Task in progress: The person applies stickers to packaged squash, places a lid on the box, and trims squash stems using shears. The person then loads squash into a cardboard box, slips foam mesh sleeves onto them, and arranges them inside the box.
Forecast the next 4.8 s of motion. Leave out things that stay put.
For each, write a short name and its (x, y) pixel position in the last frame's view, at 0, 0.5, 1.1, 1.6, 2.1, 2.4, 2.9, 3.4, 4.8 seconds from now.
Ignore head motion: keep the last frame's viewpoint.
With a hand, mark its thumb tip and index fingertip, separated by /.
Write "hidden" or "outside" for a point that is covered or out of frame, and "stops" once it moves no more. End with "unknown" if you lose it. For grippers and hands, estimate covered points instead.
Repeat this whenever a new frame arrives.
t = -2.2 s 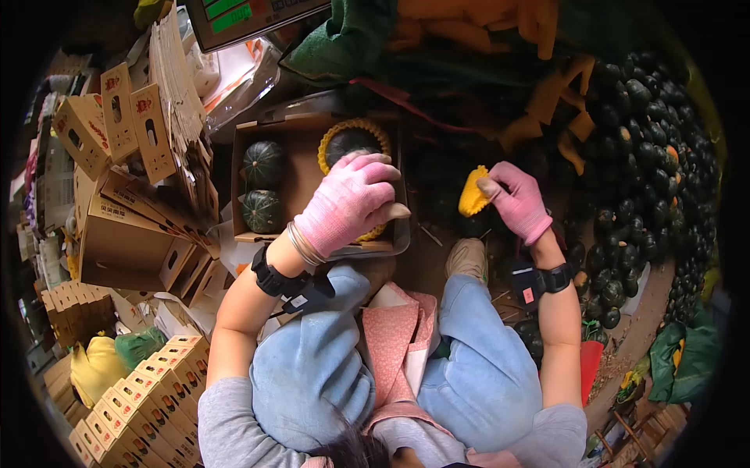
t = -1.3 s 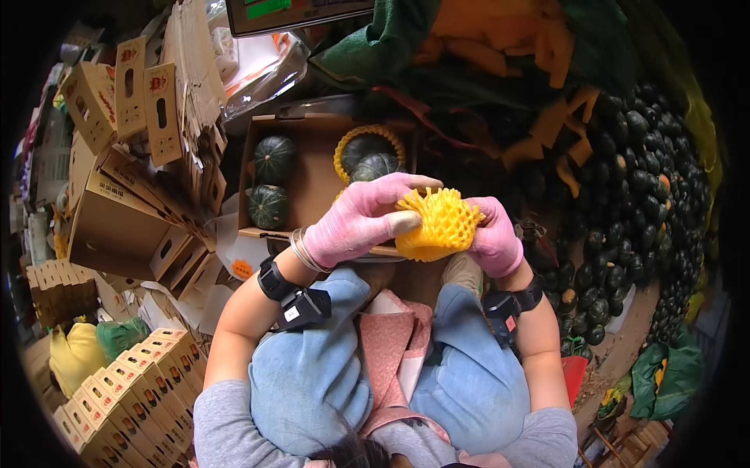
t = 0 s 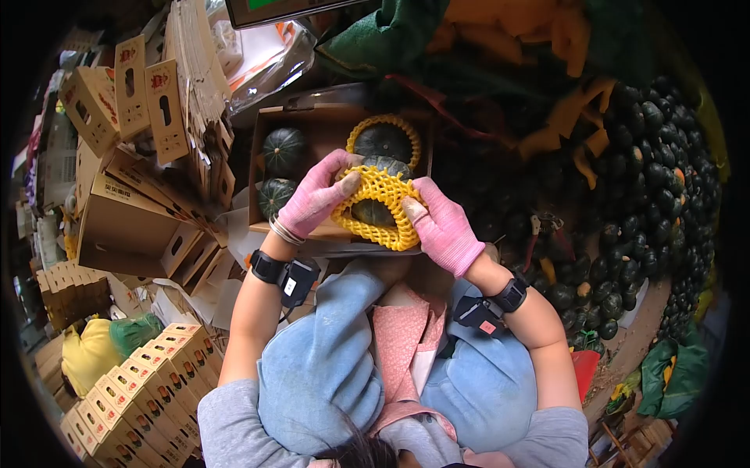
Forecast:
dark green squash: (380, 191) (375, 207) (364, 221) (366, 219) (291, 156) (325, 172) stops
dark green squash: (285, 151) (285, 151) (285, 151) (285, 151) (285, 148) (284, 146) (283, 122) (375, 145) (358, 153)
yellow foam mesh sleeve: (377, 207) (377, 201) (370, 216) (370, 218) (283, 153) (323, 173) stops
yellow foam mesh sleeve: hidden hidden hidden hidden hidden hidden hidden (509, 164) (428, 218)
left hand: (358, 175)/(365, 162) (348, 169)/(350, 172) (358, 200)/(364, 181) (356, 198)/(358, 166) (294, 163)/(288, 128) (294, 170)/(287, 128) (289, 151)/(304, 110) (430, 193)/(421, 172) (404, 220)/(413, 210)
right hand: (408, 200)/(409, 185) (406, 168)/(408, 166) (397, 226)/(392, 205) (393, 225)/(406, 181) (299, 188)/(284, 128) (330, 202)/(306, 159) (505, 149)/(518, 140) (519, 169)/(520, 166) (422, 216)/(426, 197)

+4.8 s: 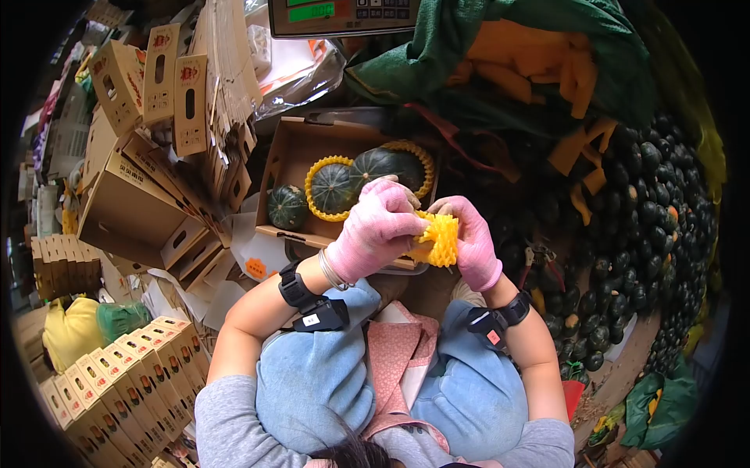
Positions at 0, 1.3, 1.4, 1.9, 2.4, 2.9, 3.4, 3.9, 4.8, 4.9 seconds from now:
dark green squash: (377, 173) (335, 196) (337, 193) (335, 191) (338, 193) (338, 193) (329, 190) (308, 130) (310, 158) (308, 162)
yellow foam mesh sleeve: (435, 239) (333, 189) (335, 186) (332, 190) (337, 190) (336, 189) (323, 189) (297, 131) (307, 159) (305, 163)
left hand: (412, 239)/(422, 230) (311, 173)/(311, 170) (309, 169)/(310, 167) (306, 169)/(296, 156) (341, 218)/(330, 167) (337, 227)/(327, 162) (318, 206)/(300, 165) (275, 186)/(278, 168) (262, 208)/(264, 197) (257, 216)/(260, 202)
right hand: (428, 237)/(434, 219) (356, 169)/(362, 165) (356, 157)/(362, 157) (362, 157)/(365, 149) (366, 211)/(353, 171) (367, 209)/(358, 165) (335, 232)/(317, 154) (305, 160)/(304, 99) (309, 186)/(300, 138) (311, 189)/(300, 140)

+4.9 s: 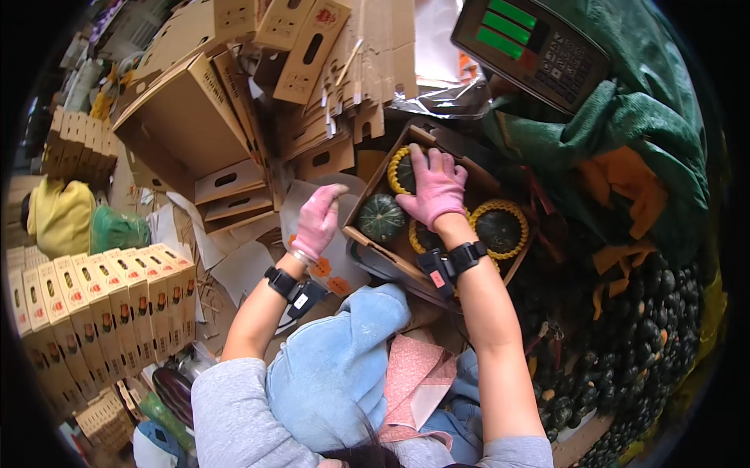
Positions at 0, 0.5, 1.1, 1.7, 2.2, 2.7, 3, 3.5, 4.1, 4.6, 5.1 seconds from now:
dark green squash: (381, 218) (381, 218) (381, 218) (381, 218) (381, 218) (381, 218) (381, 218) (381, 218) (421, 228) (451, 236) (446, 230)
yellow foam mesh sleeve: (410, 171) (425, 168) stops
yellow foam mesh sleeve: hidden hidden hidden (328, 209) (381, 231) (395, 230) (392, 254) (366, 289) (380, 235) (457, 237) (450, 230)
left hand: (339, 199)/(349, 187) (358, 182)/(352, 173) (362, 184)/(358, 172) (311, 229)/(306, 204) (370, 254)/(366, 248) (372, 249)/(379, 231) (360, 237)/(379, 230) (354, 301)/(366, 288) (386, 205)/(387, 199) (446, 210)/(448, 200) (431, 190)/(434, 196)
right hand: (402, 197)/(415, 146) (413, 249)/(425, 234) (377, 275)/(378, 275) (347, 271)/(362, 264) (366, 261)/(378, 254) (405, 243)/(408, 221) (422, 262)/(411, 242) (386, 281)/(376, 265) (399, 219)/(393, 216) (470, 229)/(476, 221) (474, 207)/(476, 209)

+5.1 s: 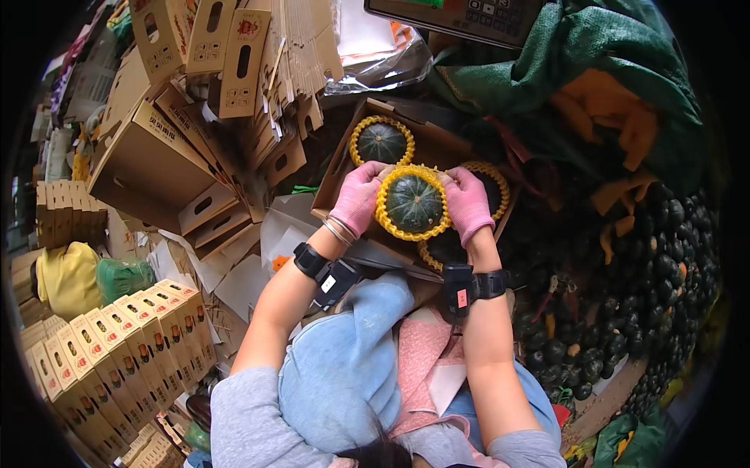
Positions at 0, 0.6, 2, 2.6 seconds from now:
dark green squash: (414, 204) (397, 217) (360, 196) (358, 199)
yellow foam mesh sleeve: (414, 204) (387, 213) (362, 196) (358, 199)
left hand: (390, 166)/(395, 171) (374, 179)/(386, 178) (357, 195)/(347, 180) (438, 253)/(439, 228)
right hand: (442, 172)/(446, 174) (385, 239)/(429, 191) (549, 224)/(556, 218) (449, 253)/(456, 235)

